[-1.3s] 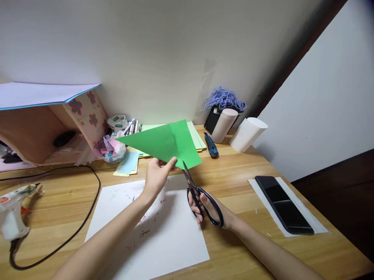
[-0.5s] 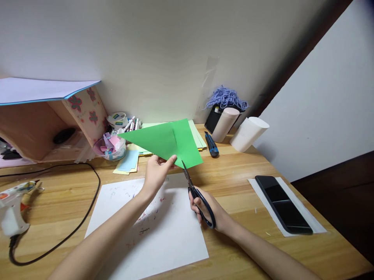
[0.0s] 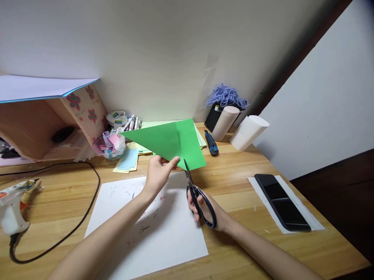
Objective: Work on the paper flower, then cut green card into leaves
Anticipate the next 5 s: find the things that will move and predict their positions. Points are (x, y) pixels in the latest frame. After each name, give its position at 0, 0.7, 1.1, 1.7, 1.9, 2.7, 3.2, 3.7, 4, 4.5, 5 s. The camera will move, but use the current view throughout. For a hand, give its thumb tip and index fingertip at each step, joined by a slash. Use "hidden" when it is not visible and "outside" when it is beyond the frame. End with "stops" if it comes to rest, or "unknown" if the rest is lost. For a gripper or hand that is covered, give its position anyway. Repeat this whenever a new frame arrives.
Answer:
black-handled scissors: (195, 193) (193, 192) (193, 190) (185, 180) (185, 180) (188, 182) (188, 183) (189, 183) (189, 183) stops
green card folded into a triangle: (164, 139) (164, 140) (164, 141) (157, 140) (157, 140) (161, 144) (166, 144) (166, 146) (167, 146) (169, 148) (171, 150)
left hand: (180, 157)/(175, 159) (181, 158)/(175, 159) (182, 159)/(176, 160) (177, 155)/(172, 157) (176, 155)/(172, 156) (178, 158)/(174, 156) (177, 156)/(175, 159) (179, 157)/(177, 160) (180, 159)/(177, 162) (181, 159)/(178, 163) (183, 162)/(181, 166)
right hand: (200, 197)/(190, 202) (197, 197)/(190, 201) (193, 193)/(189, 199) (184, 180)/(182, 188) (182, 181)/(182, 189) (184, 184)/(185, 190) (188, 184)/(185, 191) stops

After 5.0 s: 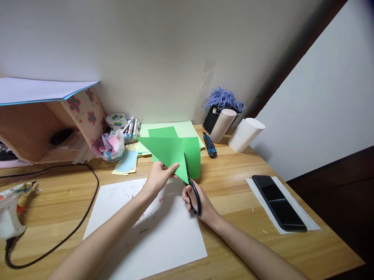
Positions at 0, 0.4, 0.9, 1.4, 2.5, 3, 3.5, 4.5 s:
black-handled scissors: (191, 184) (194, 184) (194, 184) (194, 181) (197, 180) (197, 180) (198, 179) (199, 176)
green card folded into a triangle: (170, 152) (173, 154) (173, 155) (175, 158) (178, 160) (178, 160) (179, 161) (180, 162)
left hand: (182, 164)/(180, 168) (185, 166)/(184, 169) (185, 167)/(184, 167) (186, 169)/(187, 169) (188, 171)/(188, 173) (189, 172)/(188, 174) (190, 173)/(189, 173) (190, 175)/(190, 174)
right hand: (186, 185)/(184, 192) (192, 185)/(185, 192) (191, 185)/(186, 193) (194, 183)/(186, 191) (194, 180)/(186, 189) (192, 180)/(188, 189) (193, 179)/(189, 190) (194, 176)/(189, 183)

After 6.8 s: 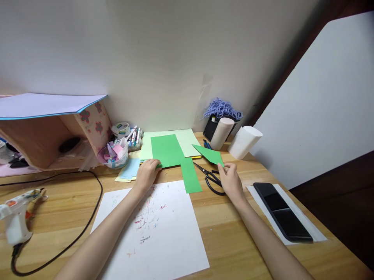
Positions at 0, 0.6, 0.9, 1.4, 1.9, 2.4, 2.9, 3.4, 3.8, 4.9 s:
green card sheet: (167, 151) (166, 148) (164, 148) (175, 173) (168, 192) (169, 193) (165, 201) (168, 180) (152, 177) (154, 176)
left hand: (160, 167)/(162, 165) (155, 163)/(159, 161) (158, 162)/(160, 161) (190, 191)/(192, 188) (181, 202)/(180, 209) (171, 189)/(169, 185) (182, 188)/(177, 178) (173, 167)/(160, 170) (153, 160)/(138, 170) (154, 159)/(139, 170)
right hand: (218, 164)/(222, 165) (195, 185)/(192, 180) (199, 180)/(195, 177) (199, 186)/(192, 178) (198, 194)/(197, 191) (191, 183)/(195, 183) (189, 183)/(193, 183) (188, 158)/(187, 157) (174, 148)/(171, 146) (186, 138)/(183, 140)

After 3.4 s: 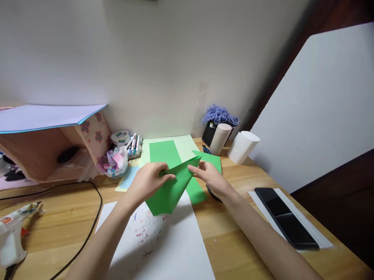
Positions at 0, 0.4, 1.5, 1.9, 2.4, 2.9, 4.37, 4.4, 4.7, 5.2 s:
green card sheet: (170, 189) (154, 188) (156, 186) (156, 186) (154, 193) (153, 199) (154, 197) (154, 197) (154, 201) (156, 197)
left hand: (174, 175)/(162, 179) (155, 170)/(140, 181) (155, 169)/(141, 181) (155, 170)/(144, 181) (158, 177)/(147, 186) (162, 172)/(152, 184) (165, 167)/(153, 177) (165, 167)/(153, 177) (165, 167)/(153, 177) (169, 170)/(160, 177)
right hand: (189, 166)/(187, 164) (175, 157)/(172, 155) (187, 147)/(184, 148) (189, 145)/(186, 147) (180, 153)/(179, 156) (177, 156)/(174, 158) (170, 162)/(173, 169) (171, 162)/(173, 169) (171, 164)/(168, 166) (176, 155)/(175, 162)

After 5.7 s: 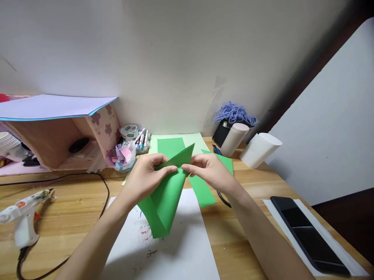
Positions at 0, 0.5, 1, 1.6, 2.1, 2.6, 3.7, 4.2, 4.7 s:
green card sheet: (165, 194) (159, 212) (143, 188) (162, 163) (168, 162) (171, 167) (172, 185) (175, 181) (177, 188)
left hand: (177, 166)/(169, 174) (178, 163)/(170, 173) (140, 139)/(137, 148) (149, 154)/(147, 154) (161, 157)/(162, 156) (165, 158)/(165, 161) (168, 165)/(159, 173) (170, 165)/(162, 173) (173, 165)/(162, 174)
right hand: (184, 164)/(182, 169) (171, 180)/(175, 188) (165, 187)/(169, 193) (184, 162)/(185, 165) (185, 167)/(191, 172) (183, 166)/(190, 172) (181, 162)/(181, 163) (189, 151)/(186, 147) (197, 145)/(194, 144)

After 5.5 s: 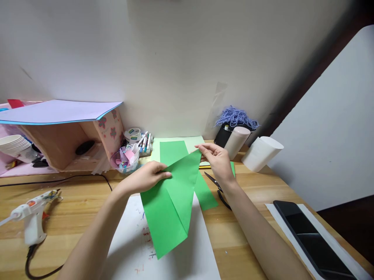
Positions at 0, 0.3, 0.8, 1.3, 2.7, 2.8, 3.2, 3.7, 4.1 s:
green card sheet: (172, 200) (171, 196) (171, 188) (173, 174) (167, 171) (167, 170) (165, 183) (194, 130) (180, 136)
left hand: (173, 174)/(158, 177) (171, 170)/(158, 174) (169, 167)/(156, 172) (165, 159)/(161, 167) (160, 156)/(156, 164) unknown
right hand: (201, 145)/(196, 146) (207, 148)/(183, 153) (179, 167)/(182, 175) (180, 165)/(178, 172) (187, 187)/(188, 185) (188, 189)/(189, 185) (186, 185)/(183, 182) (199, 147)/(200, 147) (188, 155)/(187, 154)

